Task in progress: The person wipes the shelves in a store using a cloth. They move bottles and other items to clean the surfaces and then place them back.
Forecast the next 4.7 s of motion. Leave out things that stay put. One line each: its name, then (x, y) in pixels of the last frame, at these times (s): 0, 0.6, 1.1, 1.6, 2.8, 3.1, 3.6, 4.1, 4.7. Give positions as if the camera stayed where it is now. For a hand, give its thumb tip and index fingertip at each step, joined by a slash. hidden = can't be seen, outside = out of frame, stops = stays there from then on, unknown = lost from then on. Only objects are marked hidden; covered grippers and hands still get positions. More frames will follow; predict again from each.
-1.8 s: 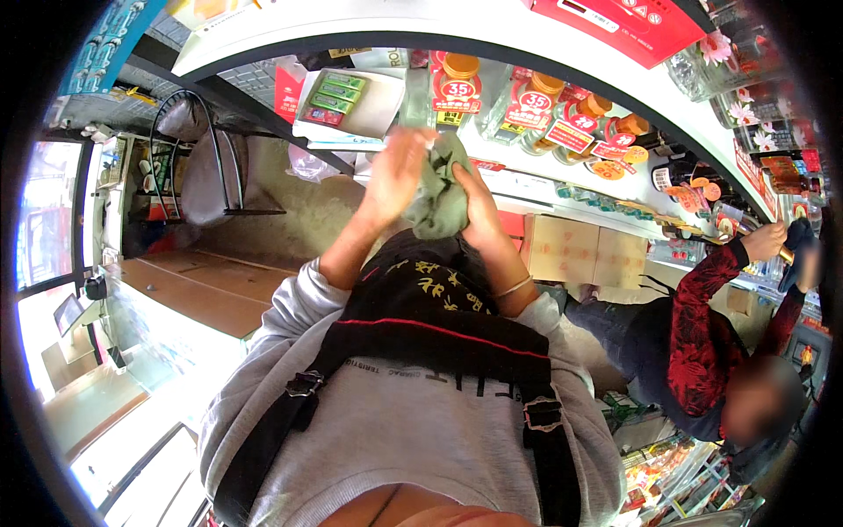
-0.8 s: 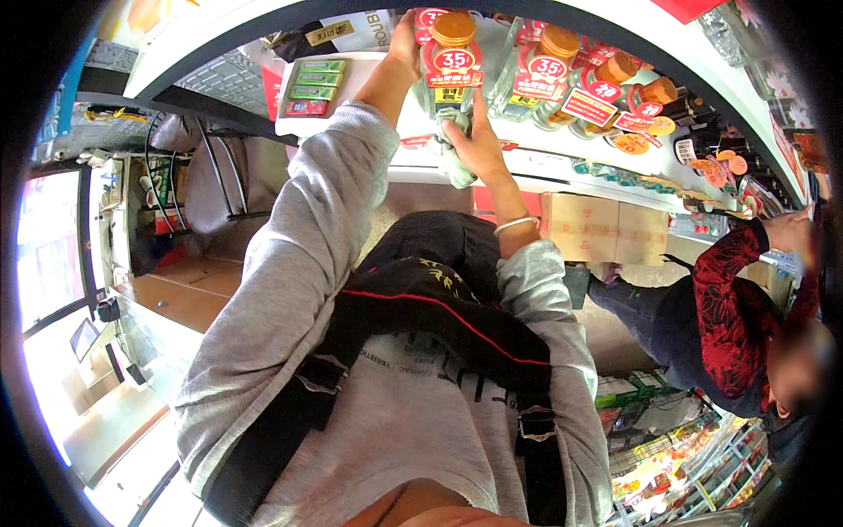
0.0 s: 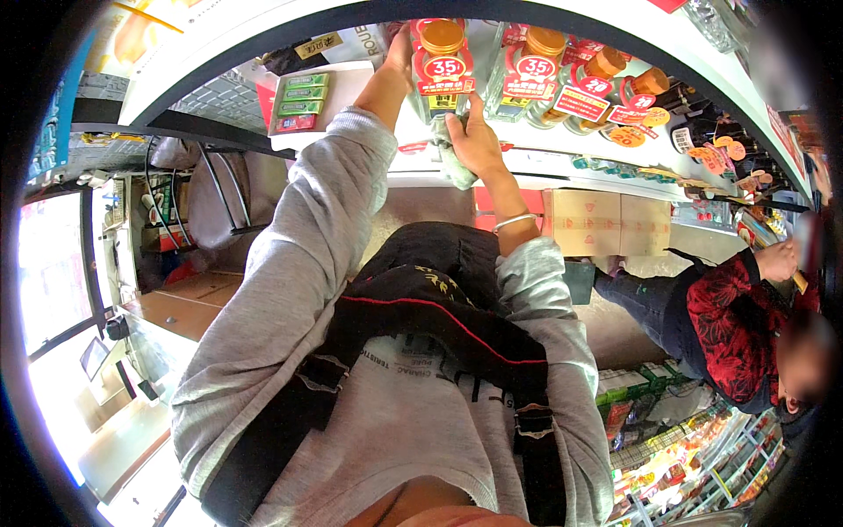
green cloth: (452, 154) (456, 155) (459, 154) (461, 159) (452, 228) (456, 224) (464, 224) (515, 242) (395, 329)
clear bottle with orange cap and red 35 tag: (529, 72) (529, 72) (529, 72) (529, 72) (521, 80) (523, 103) (550, 154) (645, 242) (335, 381)
left hand: (412, 20)/(442, 28) (417, 30)/(447, 36) (418, 32)/(453, 39) (412, 37)/(439, 40) (435, 209)/(463, 210) (439, 201)/(470, 205) (445, 202)/(476, 202) (505, 215)/(531, 222) (366, 325)/(386, 311)
right hand: (448, 117)/(470, 93) (454, 119)/(474, 87) (456, 120)/(477, 86) (457, 123)/(478, 96) (521, 69)/(549, 44) (512, 100)/(538, 80) (561, 139)/(593, 130) (655, 225)/(673, 206) (317, 385)/(303, 368)

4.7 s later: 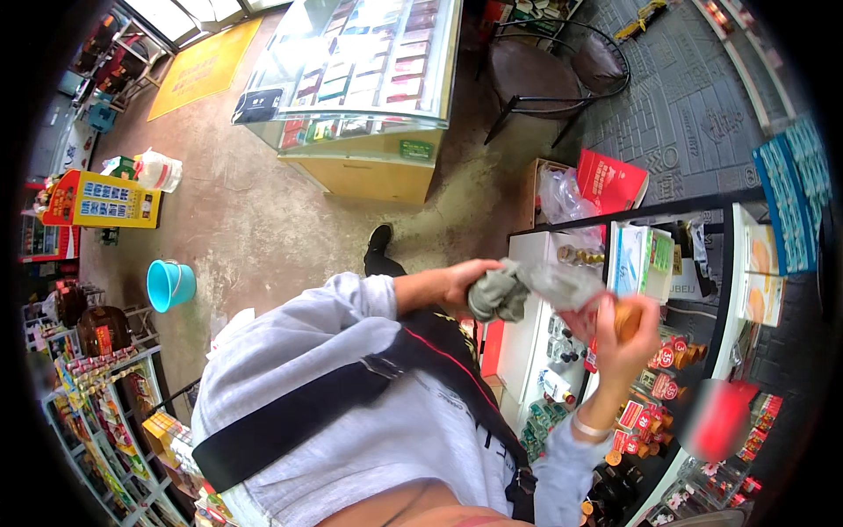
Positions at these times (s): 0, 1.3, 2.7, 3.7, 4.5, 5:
green cloth: (498, 294) (392, 129) (476, 228) (518, 297) (514, 306) (438, 235)
clear bottle with orange cap and red 35 tag: (582, 300) (399, 23) stops
clear bottle with orange cap and red 35 tag: (658, 385) (658, 385) (658, 385) (645, 378) (632, 388) (500, 207)
left hand: (505, 268)/(518, 289) (384, 111)/(405, 117) (480, 204)/(497, 222) (522, 273)/(532, 290) (520, 286)/(526, 306) (441, 208)/(459, 227)
right hand: (606, 300)/(627, 300) (402, 6)/(424, 2) (632, 346)/(627, 348) (656, 384)/(664, 384) (643, 393)/(654, 391) (537, 225)/(544, 199)

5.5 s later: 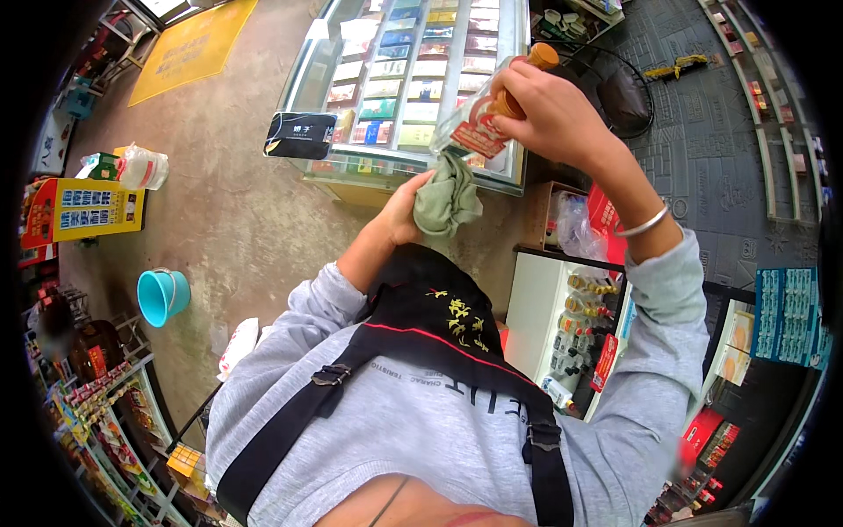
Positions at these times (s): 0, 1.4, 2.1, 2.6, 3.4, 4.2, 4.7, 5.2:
green cloth: (448, 196) (452, 212) (548, 372) (594, 384) (591, 394) (628, 384) (622, 375) (616, 366)
clear bottle with orange cap and red 35 tag: (479, 121) (471, 90) (477, 104) stops
left hand: (434, 172)/(462, 179) (437, 184)/(457, 197) (567, 365)/(563, 364) (596, 392)/(612, 374) (592, 400)/(607, 384) (622, 388)/(637, 378) (625, 381)/(632, 374) (604, 369)/(616, 367)
right hand: (503, 113)/(507, 92) (466, 75)/(476, 51) (524, 418)/(516, 421) (556, 430)/(556, 428) (598, 420)/(593, 427) (563, 419)/(566, 423) (534, 428)/(537, 428) (538, 423)/(541, 422)

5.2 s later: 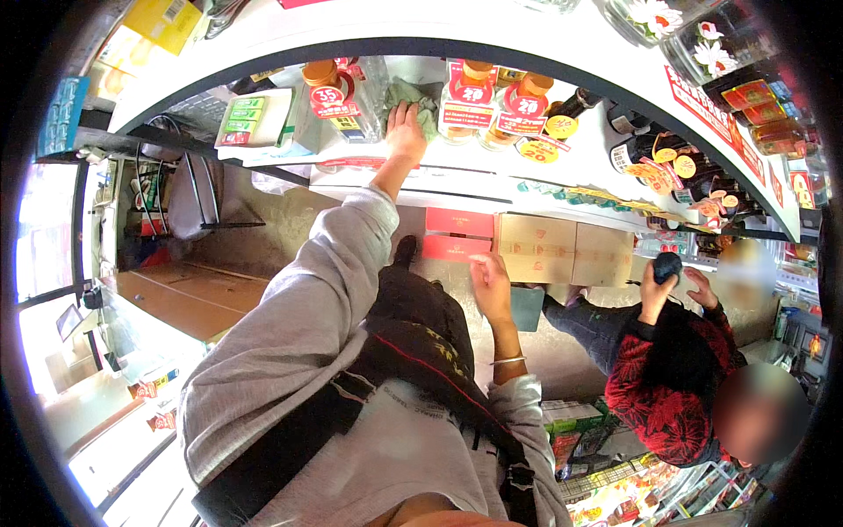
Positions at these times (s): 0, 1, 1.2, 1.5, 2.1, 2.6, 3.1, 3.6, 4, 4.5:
green cloth: (411, 104) (484, 194) (486, 252) (375, 297) (257, 379) (241, 392) (236, 404) (253, 366) (290, 330) (310, 311)
clear bottle with orange cap and red 35 tag: (163, 420) (163, 420) (163, 420) (163, 420) (163, 420) (165, 414) (169, 425) (192, 369) (346, 198) (395, 93)
left hand: (417, 126)/(414, 104) (477, 190)/(478, 181) (456, 232)/(468, 232) (355, 288)/(374, 282) (248, 379)/(247, 362) (230, 401)/(231, 389) (216, 402)/(220, 386) (229, 347)/(249, 343) (264, 308)/(289, 302) (282, 292)/(308, 282)
right hand: (474, 265)/(476, 258) (498, 292)/(494, 287) (494, 292)/(489, 289) (457, 292)/(452, 290) (202, 359)/(201, 355) (164, 423)/(151, 408) (168, 428)/(156, 414) (183, 363)/(181, 350) (333, 172)/(360, 143) (383, 63)/(406, 42)

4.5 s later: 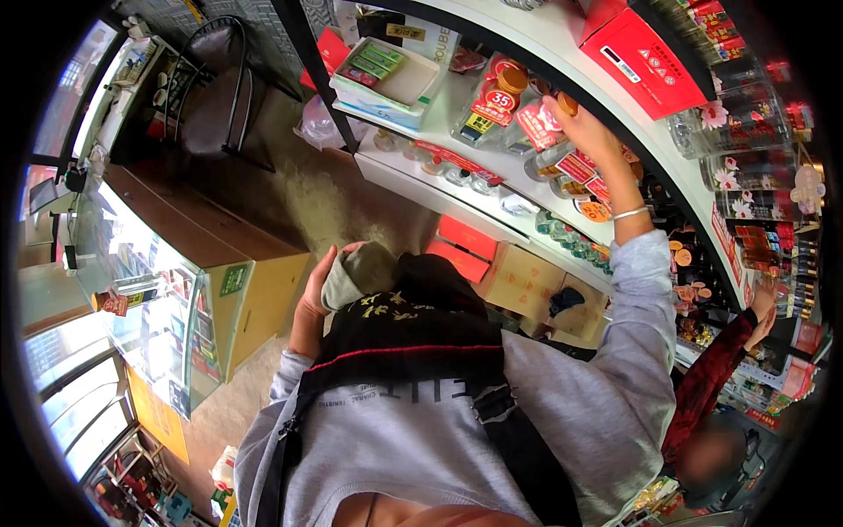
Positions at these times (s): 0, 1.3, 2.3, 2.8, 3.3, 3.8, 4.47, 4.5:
green cloth: (358, 274) hidden (356, 280) (358, 283) (344, 288) (269, 317) (231, 347) (230, 344)
clear bottle with orange cap and red 35 tag: (537, 125) (528, 110) (532, 108) (534, 107) (534, 108) hidden hidden hidden
right hand: (547, 101)/(560, 91) (546, 85)/(556, 71) (549, 78)/(547, 75) (545, 77)/(549, 71) (546, 83)/(563, 68) (250, 211)/(268, 208) (113, 296)/(113, 282) (113, 295)/(114, 281)

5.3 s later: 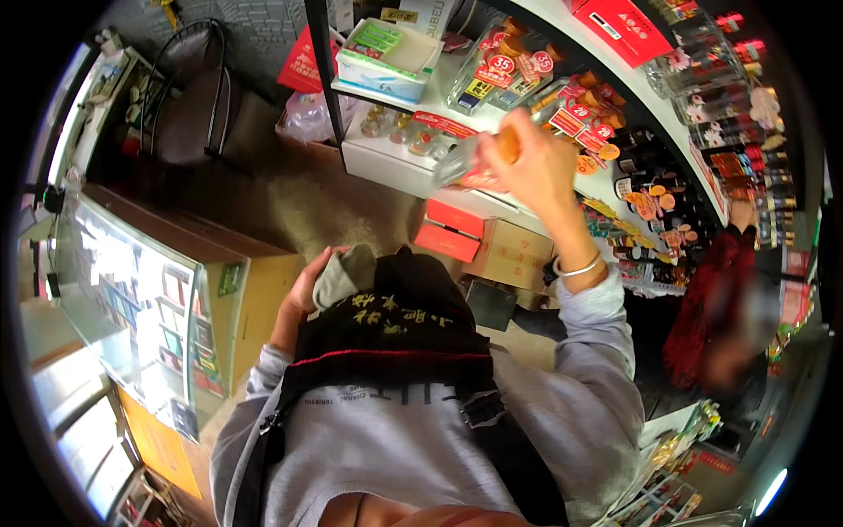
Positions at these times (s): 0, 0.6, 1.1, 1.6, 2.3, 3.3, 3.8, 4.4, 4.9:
green cloth: (345, 275) (389, 248) (387, 237) (390, 234) (403, 225) (399, 226) (405, 218) (413, 209) (384, 220)
clear bottle with orange cap and red 35 tag: (477, 161) (522, 111) (519, 101) (525, 96) stops
left hand: (327, 248)/(353, 249) (367, 222)/(392, 222) (364, 211)/(390, 213) (369, 206)/(393, 211) (386, 195)/(408, 201) (382, 198)/(405, 202) unknown
right hand: (483, 135)/(506, 134) (536, 83)/(552, 85) (533, 75)/(548, 76) (548, 65)/(552, 61) (571, 58)/(576, 52) unknown

